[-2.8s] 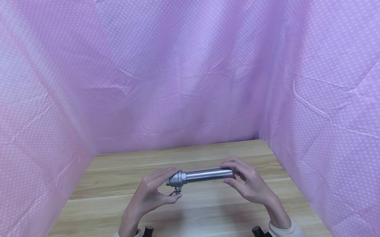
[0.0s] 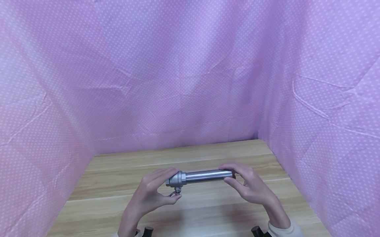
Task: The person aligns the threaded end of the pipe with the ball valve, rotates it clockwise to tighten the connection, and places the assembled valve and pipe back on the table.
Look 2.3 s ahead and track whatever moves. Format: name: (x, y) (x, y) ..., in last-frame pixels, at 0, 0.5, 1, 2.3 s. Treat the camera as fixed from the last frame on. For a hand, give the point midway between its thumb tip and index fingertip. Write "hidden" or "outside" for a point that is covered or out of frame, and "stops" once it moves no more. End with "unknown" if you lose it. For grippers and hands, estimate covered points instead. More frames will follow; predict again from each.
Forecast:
metal ball valve: (177, 180) (177, 179) (179, 179) (184, 188)
steel pipe: (209, 175) (209, 175) (208, 174) (207, 186)
left hand: (177, 185) (177, 185) (179, 184) (185, 199)
right hand: (222, 177) (221, 174) (218, 175) (217, 190)

